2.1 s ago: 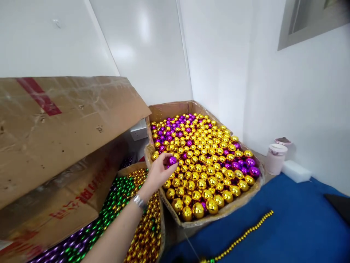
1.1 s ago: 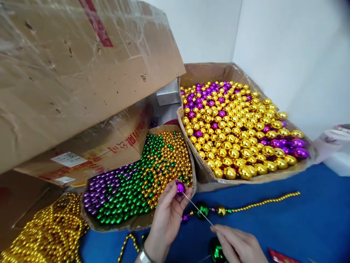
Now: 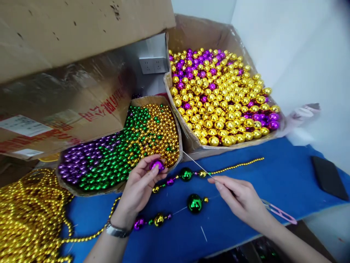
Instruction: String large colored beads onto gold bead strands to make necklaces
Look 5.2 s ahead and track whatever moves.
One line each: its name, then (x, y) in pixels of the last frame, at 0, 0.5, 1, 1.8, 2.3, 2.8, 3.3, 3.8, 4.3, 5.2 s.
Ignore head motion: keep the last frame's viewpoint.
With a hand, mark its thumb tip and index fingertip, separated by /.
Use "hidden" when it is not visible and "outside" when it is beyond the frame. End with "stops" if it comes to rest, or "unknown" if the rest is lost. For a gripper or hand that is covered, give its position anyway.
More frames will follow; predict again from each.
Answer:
large purple bead: (157, 166) (143, 171) (128, 178) (120, 182) (126, 182) (138, 183) (143, 180) (139, 184) (123, 188) (121, 193)
long beading needle: (197, 164) (203, 164) (201, 166) (210, 163) (213, 161) (186, 177) (173, 195) (168, 200) (157, 198) (154, 201)
left hand: (158, 167)/(160, 156) (139, 170)/(145, 158) (123, 179)/(129, 167) (113, 183)/(120, 170) (120, 184)/(126, 171) (133, 180)/(141, 171) (137, 176)/(142, 171) (130, 180)/(138, 174) (114, 185)/(124, 176) (112, 191)/(121, 183)
right hand: (219, 188)/(208, 182) (225, 194)/(215, 186) (223, 201)/(213, 190) (227, 199)/(218, 185) (230, 201)/(221, 185) (211, 205)/(200, 196) (206, 217)/(192, 208) (196, 217)/(183, 209) (188, 216)/(175, 208) (185, 217)/(172, 211)

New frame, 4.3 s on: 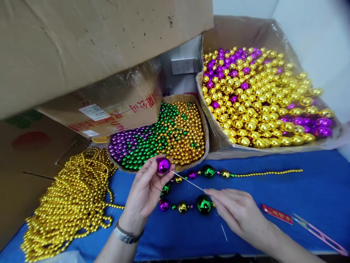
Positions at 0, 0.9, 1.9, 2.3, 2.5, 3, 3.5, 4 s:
large purple bead: (163, 166) (163, 169) (171, 174) (171, 174) (171, 172) (172, 170) (169, 169) (163, 174)
long beading needle: (188, 181) (185, 183) (190, 188) (188, 186) (188, 185) (191, 183) (189, 183) (209, 186)
left hand: (158, 161)/(163, 156) (154, 167)/(160, 162) (168, 175)/(170, 166) (168, 174)/(171, 165) (167, 174)/(170, 164) (169, 174)/(172, 162) (167, 173)/(168, 161) (166, 184)/(166, 172)
right hand: (217, 202)/(204, 193) (214, 203)/(200, 195) (214, 204)/(202, 197) (211, 203)/(199, 195) (210, 202)/(199, 194) (213, 199)/(201, 192) (212, 201)/(201, 193) (236, 207)/(225, 199)

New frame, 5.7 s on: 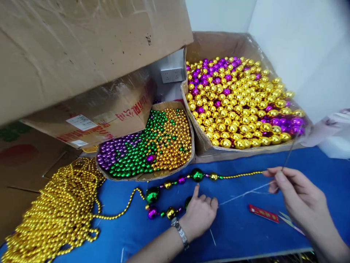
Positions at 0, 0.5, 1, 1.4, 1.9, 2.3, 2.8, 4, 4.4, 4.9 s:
long beading needle: (290, 152) (243, 170) (209, 183) (170, 202) (161, 204) (158, 200) (157, 198) (161, 193) (147, 211) (186, 199)
large purple bead: (153, 213) (153, 213) (153, 213) (153, 213) (153, 213) (153, 213) (153, 213) (166, 204) (166, 209) (202, 200)
left hand: (212, 207)/(214, 203) (212, 212)/(212, 209) (157, 214)/(159, 208) (146, 210)/(148, 207) (149, 213)/(149, 205) (150, 210)/(144, 200) (154, 207)/(153, 203) (156, 202)/(157, 206) (152, 205)/(152, 208) (127, 201)/(132, 199)

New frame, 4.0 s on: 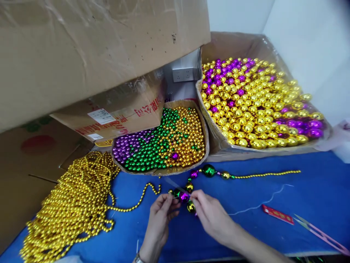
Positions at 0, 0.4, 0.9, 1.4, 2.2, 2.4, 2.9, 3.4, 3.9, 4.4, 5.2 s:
long beading needle: (178, 187) (163, 204) (200, 195) (200, 189) (203, 184) (200, 206) (183, 203) (189, 211) (195, 216) (195, 216) (194, 219)
large purple bead: (184, 197) (182, 203) (216, 196) (216, 195) (219, 189) stops
left hand: (172, 195)/(172, 199) (169, 198)/(168, 201) (142, 193)/(146, 192) (206, 203)/(207, 194) (159, 230)/(158, 229) (189, 219)/(194, 205) (180, 214)/(185, 208) (186, 225)/(190, 217) (191, 228)/(198, 218) (192, 228)/(198, 219) (192, 230)/(197, 223)
right hand: (195, 201)/(190, 199) (181, 211)/(179, 198) (218, 200)/(212, 192) (216, 199)/(212, 189) (220, 192)/(215, 185) (211, 204)/(210, 208) (205, 205)/(205, 209) (201, 197)/(202, 201) (201, 201)/(201, 203) (200, 202)/(200, 206) (198, 208)/(197, 211)

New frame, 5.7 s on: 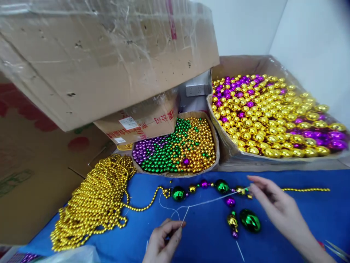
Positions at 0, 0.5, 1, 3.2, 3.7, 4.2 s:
long beading needle: (185, 216) (202, 250) outside hidden hidden (215, 221)
large purple bead: (230, 202) (230, 202) (230, 202) hidden hidden (192, 213)
left hand: (183, 228)/(186, 224) outside/(199, 260) (204, 250)/(210, 248) unknown
right hand: (251, 190)/(248, 179) (221, 248)/(209, 239) outside unknown

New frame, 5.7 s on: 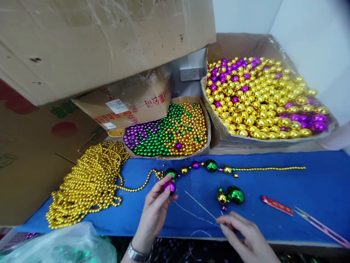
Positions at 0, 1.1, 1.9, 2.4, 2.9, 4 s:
long beading needle: (201, 205) (201, 211) (194, 195) (197, 195) (197, 209) (202, 220)
large purple bead: (170, 188) (183, 198) (206, 208) (209, 209) (212, 222) (219, 233)
left hand: (169, 188)/(170, 178) (190, 204)/(185, 190) (183, 180)/(185, 176) (188, 179)/(189, 176) (207, 186)/(207, 184) (222, 188)/(226, 187)
right hand: (221, 227)/(215, 227) (219, 225)/(210, 222) (218, 221)/(214, 224) (223, 223)/(218, 228) (228, 234)/(226, 242) (236, 245)/(233, 251)

